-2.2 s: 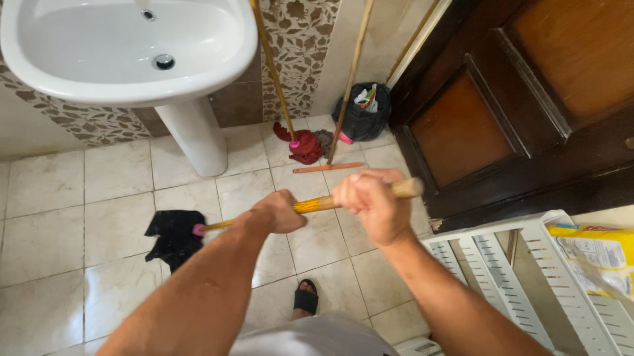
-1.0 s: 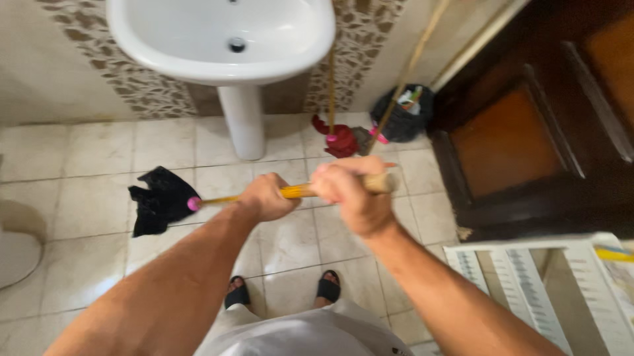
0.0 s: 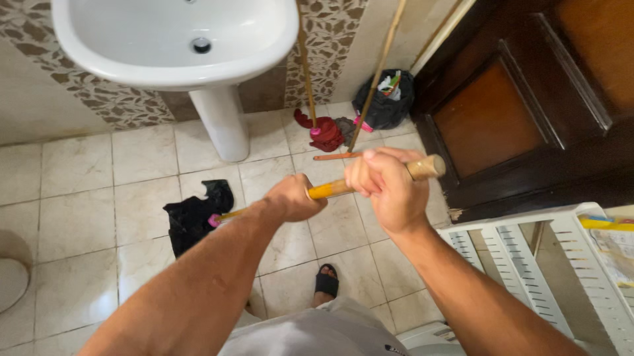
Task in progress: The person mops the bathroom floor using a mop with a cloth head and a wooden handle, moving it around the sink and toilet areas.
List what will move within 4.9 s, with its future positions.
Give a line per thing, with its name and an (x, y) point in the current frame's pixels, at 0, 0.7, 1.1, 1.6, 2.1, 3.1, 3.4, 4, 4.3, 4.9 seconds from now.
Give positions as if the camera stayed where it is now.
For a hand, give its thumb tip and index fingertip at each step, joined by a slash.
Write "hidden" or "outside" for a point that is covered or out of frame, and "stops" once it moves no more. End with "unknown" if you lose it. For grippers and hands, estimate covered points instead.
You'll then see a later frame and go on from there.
wooden-handled mop with black cloth head: (232, 215) (13, 243) outside (196, 248) (192, 249) (55, 308) (161, 254) (234, 229) (184, 213) outside
left hand: (322, 203)/(311, 204) (149, 203)/(147, 203) (151, 233)/(144, 232) (295, 199)/(285, 204) (307, 206)/(297, 208) (181, 245)/(174, 245) (254, 217)/(246, 219) (314, 213)/(302, 213) (258, 218)/(249, 217) (130, 236)/(131, 237)
right hand: (374, 152)/(388, 188) (95, 156)/(134, 186) (89, 184)/(135, 210) (326, 149)/(356, 183) (358, 151)/(379, 187) (161, 196)/(194, 225) (269, 177)/(298, 207) (372, 177)/(386, 211) (285, 205)/(280, 229) (86, 202)/(116, 231)

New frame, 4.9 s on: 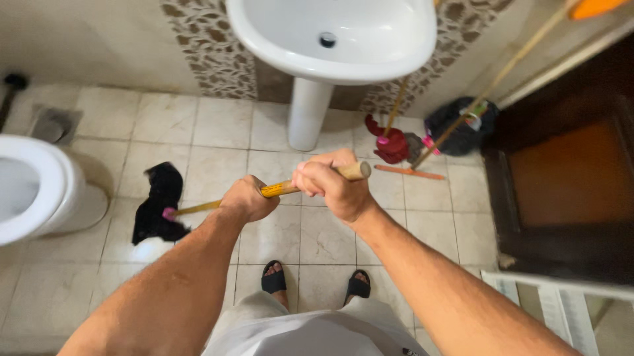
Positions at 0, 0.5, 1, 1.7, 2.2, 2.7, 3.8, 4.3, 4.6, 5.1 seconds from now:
wooden-handled mop with black cloth head: (202, 208) (259, 274) (394, 233) (272, 202) (194, 263) (326, 230) (246, 243) (178, 349) (254, 320) (400, 270)
left hand: (271, 201)/(267, 202) (319, 238)/(310, 242) (443, 214)/(430, 214) (338, 193)/(328, 190) (272, 231)/(266, 227) (384, 208)/(374, 206) (303, 230)/(298, 230) (252, 288)/(248, 288) (315, 260)/(309, 265) (428, 251)/(413, 255)
right hand: (306, 165)/(321, 194) (382, 218)/(408, 244) (572, 188)/(593, 223) (405, 150)/(420, 182) (312, 189)/(336, 216) (482, 176)/(503, 212) (361, 207)/(375, 235) (279, 276)/(307, 296) (378, 273)/(406, 297) (564, 290)/(570, 309)

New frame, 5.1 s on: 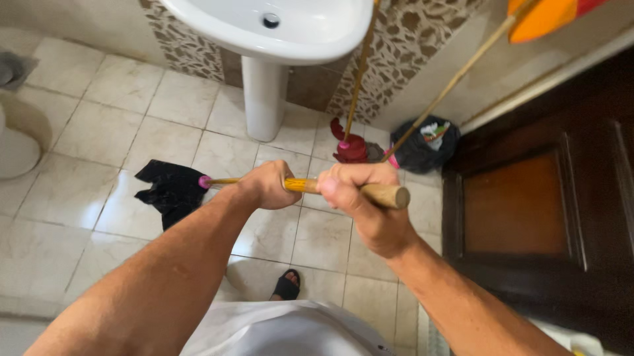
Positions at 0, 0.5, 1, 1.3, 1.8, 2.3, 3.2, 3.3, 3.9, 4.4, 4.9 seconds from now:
wooden-handled mop with black cloth head: (226, 181) (177, 88) (63, 31) (60, 35) (148, 84) (302, 99) (263, 84) (268, 83) (261, 104) (225, 119) (231, 105)
left hand: (293, 194)/(281, 197) (231, 140)/(224, 140) (147, 85)/(137, 71) (145, 87)/(134, 72) (213, 109)/(218, 104) (302, 125)/(293, 103) (293, 57)/(290, 41) (284, 35)/(281, 32) (292, 93)/(300, 84) (275, 92)/(254, 57) (256, 127)/(243, 137)
right hand: (331, 181)/(347, 211) (229, 106)/(240, 126) (100, 47)/(104, 59) (88, 52)/(103, 67) (214, 53)/(219, 86) (321, 77)/(330, 66) outside outside outside (224, 2)/outside (202, 20)/(230, 63)

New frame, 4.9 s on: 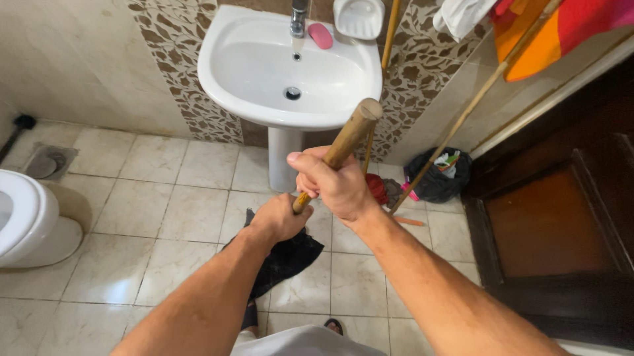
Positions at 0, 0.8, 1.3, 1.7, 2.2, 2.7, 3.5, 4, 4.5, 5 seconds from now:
wooden-handled mop with black cloth head: (300, 203) (178, 160) (133, 191) (217, 224) (304, 227) (149, 242) (92, 345) (248, 278) (273, 202) (175, 155)
left hand: (312, 211)/(298, 219) (214, 191)/(214, 189) (200, 211)/(189, 210) (262, 231)/(256, 224) (356, 243)/(336, 239) (224, 251)/(207, 248) (180, 295)/(171, 299) (294, 264)/(284, 261) (318, 223)/(309, 215) (223, 187)/(214, 184)
right hand: (295, 158)/(316, 186) (209, 166)/(206, 185) (211, 178)/(215, 200) (308, 214)/(315, 237) (429, 214)/(439, 242) (251, 228)/(262, 247) (182, 280)/(210, 300) (351, 279)/(359, 299) (342, 224)/(345, 239) (211, 181)/(224, 189)

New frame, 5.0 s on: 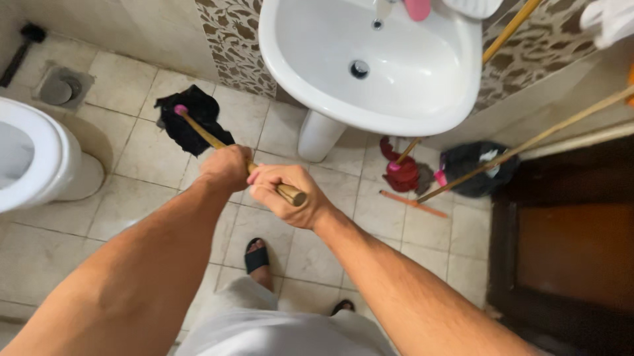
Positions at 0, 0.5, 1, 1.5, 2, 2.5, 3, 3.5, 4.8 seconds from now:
wooden-handled mop with black cloth head: (208, 136) (147, 139) (256, 189) (373, 247) (281, 169) (171, 195) outside outside outside
left hand: (258, 171)/(248, 165) (223, 162)/(213, 158) (319, 197)/(298, 187) (422, 239)/(401, 224) (329, 187)/(315, 181) (254, 177)/(243, 172) (253, 271)/(236, 262) (363, 301)/(345, 282) outside
right hand: (255, 189)/(269, 199) (212, 171)/(241, 178) (360, 220)/(362, 239) (549, 260)/(556, 290) (368, 211)/(371, 227) (237, 177)/(260, 199) outside outside outside

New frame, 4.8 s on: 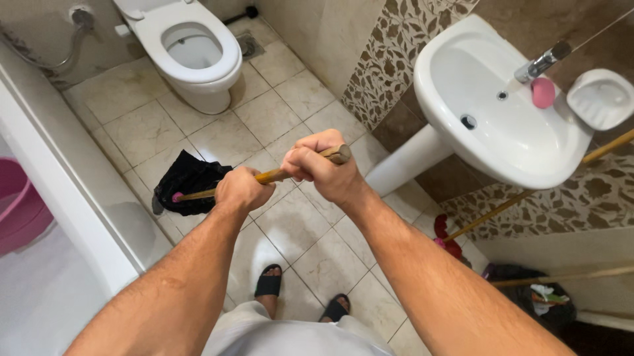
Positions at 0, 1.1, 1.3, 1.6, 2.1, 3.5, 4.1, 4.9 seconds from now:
wooden-handled mop with black cloth head: (202, 195) (435, 164) (412, 131) (373, 91) (370, 78) (379, 94) (341, 42) (436, 180)
left hand: (270, 185)/(264, 183) (440, 195)/(430, 187) (417, 171)/(408, 166) (388, 132)/(378, 130) (375, 127)/(365, 120) (378, 146)/(373, 142) (346, 99)/(338, 95) (441, 226)/(432, 221)
right hand: (295, 153)/(308, 176) (518, 190)/(513, 208) (481, 160)/(478, 176) (436, 106)/(430, 119) (420, 96)/(418, 112) (452, 115)/(439, 134) (391, 48)/(395, 70) (542, 209)/(535, 237)

